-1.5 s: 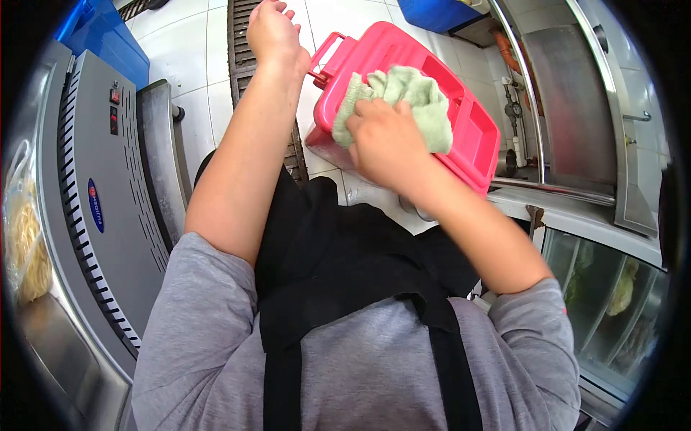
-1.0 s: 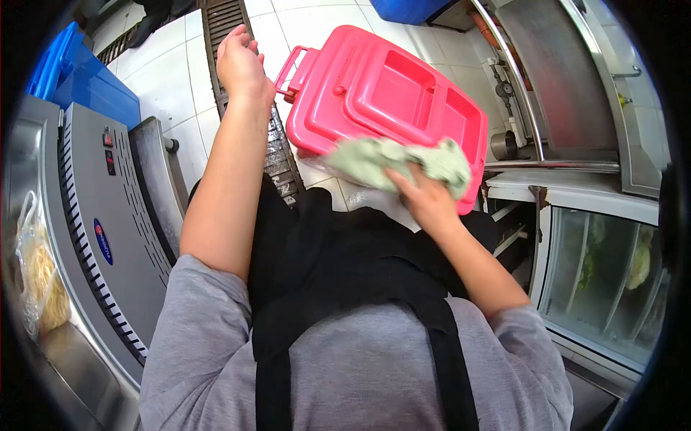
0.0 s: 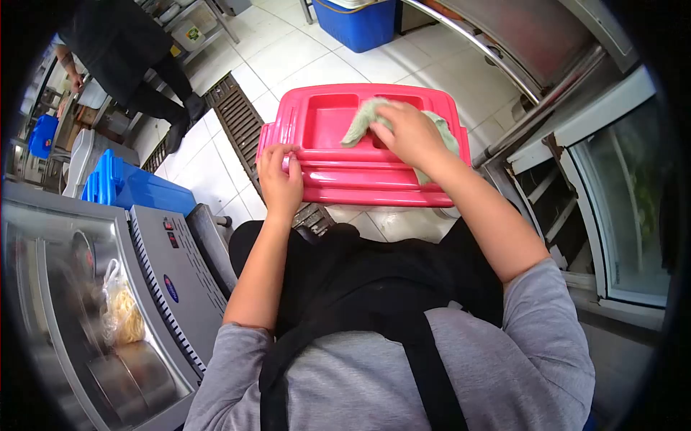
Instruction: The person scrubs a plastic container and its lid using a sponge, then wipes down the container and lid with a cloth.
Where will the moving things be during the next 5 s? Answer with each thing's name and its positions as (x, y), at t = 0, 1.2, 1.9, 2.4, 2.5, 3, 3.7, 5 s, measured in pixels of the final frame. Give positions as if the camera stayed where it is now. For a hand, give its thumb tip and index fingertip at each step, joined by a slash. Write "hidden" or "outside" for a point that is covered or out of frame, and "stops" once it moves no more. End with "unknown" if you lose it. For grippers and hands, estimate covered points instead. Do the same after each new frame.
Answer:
light green cloth: (399, 127) (415, 133) (422, 130) (410, 149) (410, 150) (430, 133) (407, 160) (406, 154)
left hand: (295, 153)/(297, 146) (347, 146)/(343, 138) (364, 148)/(353, 143) (361, 147)/(352, 142) (362, 149)/(352, 143) stops
right hand: (369, 125)/(372, 116) (412, 96)/(413, 98) (384, 92)/(384, 95) (389, 121)/(380, 113) (393, 128)/(376, 123) (389, 115)/(390, 111) (384, 134)/(372, 133) (403, 120)/(388, 114)

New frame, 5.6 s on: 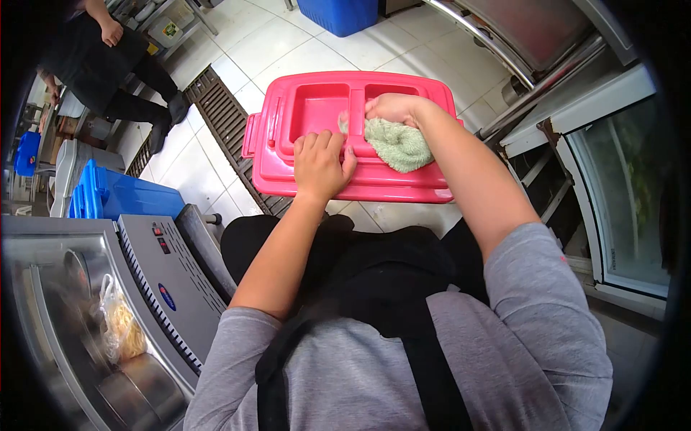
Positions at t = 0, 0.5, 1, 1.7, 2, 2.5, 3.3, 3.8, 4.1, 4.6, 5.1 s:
light green cloth: (396, 143) (396, 144) (356, 152) (446, 187) (463, 156) (369, 173) (293, 140) (293, 190) (305, 127) (312, 138) (298, 142)
pink hinged container lid: (356, 115) (356, 115) (356, 115) (359, 115) (241, 55) (208, 87) (209, 97) (221, 100) (218, 99) (210, 99) (196, 92)
left hand: (349, 143)/(342, 140) (339, 144)/(336, 127) (269, 123)/(272, 119) (400, 160)/(403, 135) (226, 76)/(217, 62) (154, 101)/(160, 78) (148, 109)/(156, 86) (146, 111)/(156, 92) (145, 113)/(154, 93) (146, 113)/(157, 96) (145, 113)/(152, 92)
right hand: (361, 115)/(350, 115) (403, 156)/(388, 136) (366, 171)/(346, 146) (448, 187)/(457, 163) (462, 171)/(468, 149) (324, 181)/(317, 164) (286, 94)/(285, 87) (291, 192)/(283, 190) (271, 70)/(288, 63) (287, 108)/(293, 104) (273, 100)/(270, 93)

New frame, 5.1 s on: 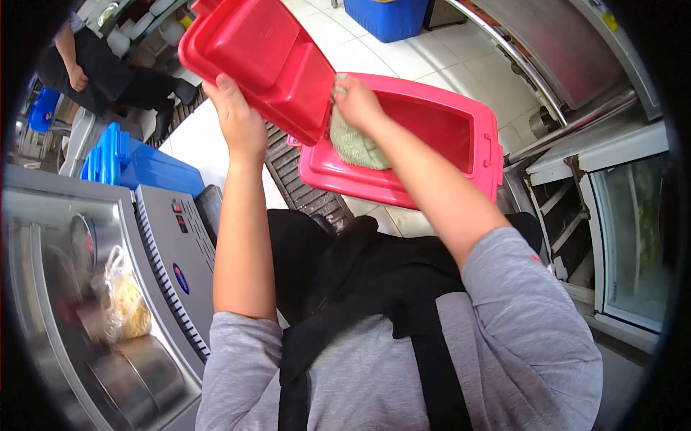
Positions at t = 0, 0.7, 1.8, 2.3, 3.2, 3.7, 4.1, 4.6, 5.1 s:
light green cloth: (353, 140) (377, 151) (319, 172) (296, 138) (331, 111) (362, 83) (361, 77) (350, 88) (339, 100)
pink hinged container lid: (265, 67) (270, 54) (280, 58) (282, 31) (276, 43) (307, 46) (310, 41) (312, 45) (304, 50)
left hand: (217, 73)/(221, 54) (220, 73)/(219, 52) (226, 73)/(251, 44) (232, 72)/(261, 44) (268, 61)/(259, 38) (287, 58)/(271, 31) (304, 55)/(291, 44) (314, 57)/(295, 39) (242, 79)/(296, 41)
right hand: (335, 94)/(332, 85) (311, 121)/(326, 105) (313, 136)/(316, 122) (266, 77)/(275, 60) (296, 14)/outside outside outside (326, 29)/(306, 12) (320, 9)/outside

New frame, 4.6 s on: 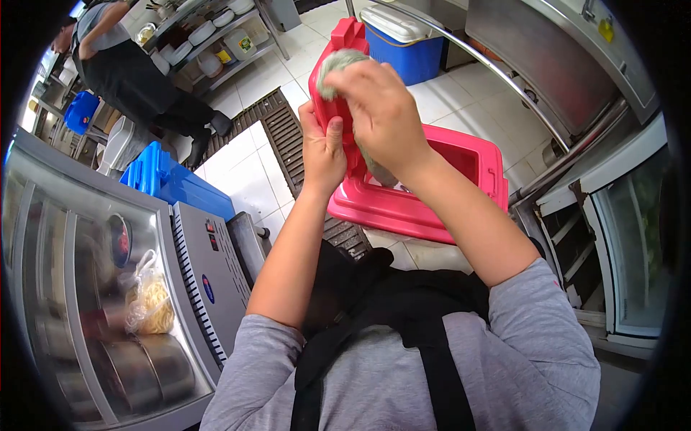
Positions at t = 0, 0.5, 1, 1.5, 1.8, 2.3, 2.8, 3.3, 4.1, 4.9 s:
light green cloth: (362, 135) (355, 143) (351, 161) (369, 108) (353, 114) (371, 115) (384, 106) (387, 101) (361, 103) (359, 98)
pink hinged container lid: (337, 99) (331, 104) (316, 98) (324, 97) (315, 100) (333, 96) (340, 90) (354, 101) (327, 102) (322, 91)
left hand: (338, 110)/(324, 93) (288, 124)/(325, 95) (267, 116)/(302, 93) (305, 79)/(295, 77) (294, 80)/(291, 72) (304, 82)/(304, 69) (314, 83)/(309, 70) (353, 82)/(337, 80) (295, 82)/(300, 70) (268, 94)/(278, 77)
right hand: (345, 92)/(331, 80) (341, 75)/(330, 61) (351, 176)/(340, 169) (342, 37)/(338, 30) (306, 56)/(302, 40) (340, 40)/(341, 28) (350, 38)/(349, 29) (347, 37)/(347, 31) (325, 16)/(313, 14) (335, 46)/(332, 42)

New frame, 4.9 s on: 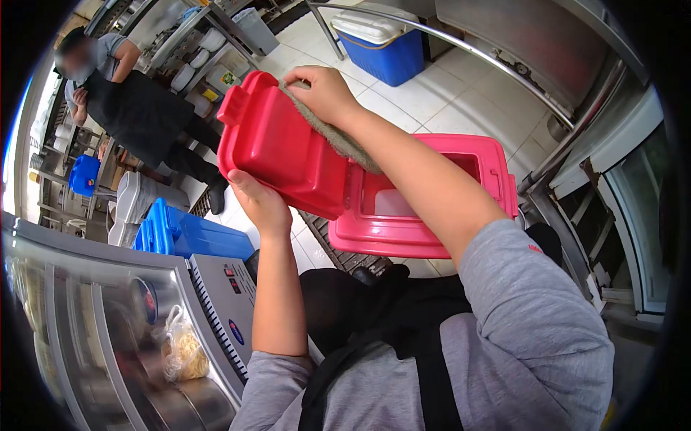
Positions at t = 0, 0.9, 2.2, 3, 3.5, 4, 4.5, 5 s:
light green cloth: (333, 135) (345, 123) (367, 192) (309, 138) (337, 167) (330, 144) (340, 169) (316, 140)
pink hinged container lid: (286, 145) (292, 147) (282, 161) (275, 165) (286, 161) (277, 149) (281, 150) (280, 139)
left hand: (229, 171)/(241, 140) (236, 168)/(245, 135) (230, 170)/(241, 138) (237, 170)/(243, 131) (240, 167)/(246, 132) (246, 166)/(253, 134) (230, 169)/(242, 137) (238, 167)/(249, 134)
right hand: (291, 86)/(289, 81) (275, 69)/(270, 62) (264, 106)/(260, 96) (257, 121)/(253, 108) (267, 87)/(271, 82) (264, 141)/(264, 136) (307, 97)/(302, 105) (293, 148)/(301, 112)

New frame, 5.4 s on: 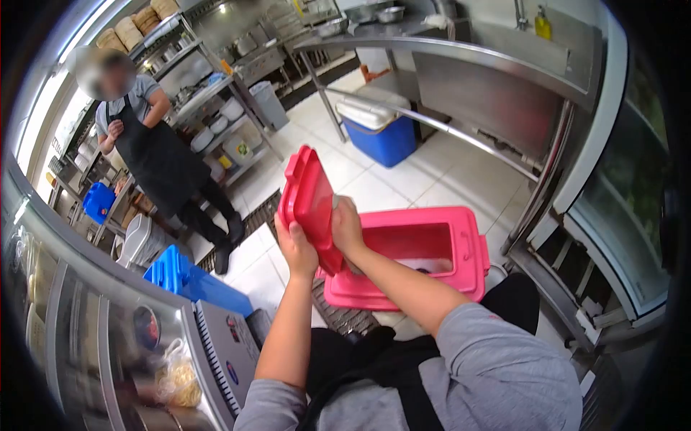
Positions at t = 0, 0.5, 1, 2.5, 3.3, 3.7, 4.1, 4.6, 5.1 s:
light green cloth: (340, 221) (318, 235) (366, 243) (383, 223) (459, 258) (436, 304) (346, 294) (351, 305) (427, 306)
pink hinged container lid: (311, 207) (289, 214) (294, 221) (305, 216) (307, 221) (293, 225) (281, 228) (290, 218) (293, 224)
left hand: (288, 220)/(284, 195) (258, 225)/(263, 207) (259, 230)/(261, 210) (269, 228)/(269, 208) (271, 227)/(274, 206) (261, 229)/(265, 207) (260, 230)/(269, 220) (268, 229)/(265, 217) (259, 231)/(260, 212)
right hand: (335, 204)/(333, 192) (322, 211)/(311, 206) (363, 235)/(361, 226) (396, 222)/(395, 222) (462, 288)/(465, 279) (440, 308)/(437, 295) (346, 286)/(342, 269) (339, 274)/(343, 265) (434, 297)/(439, 280)

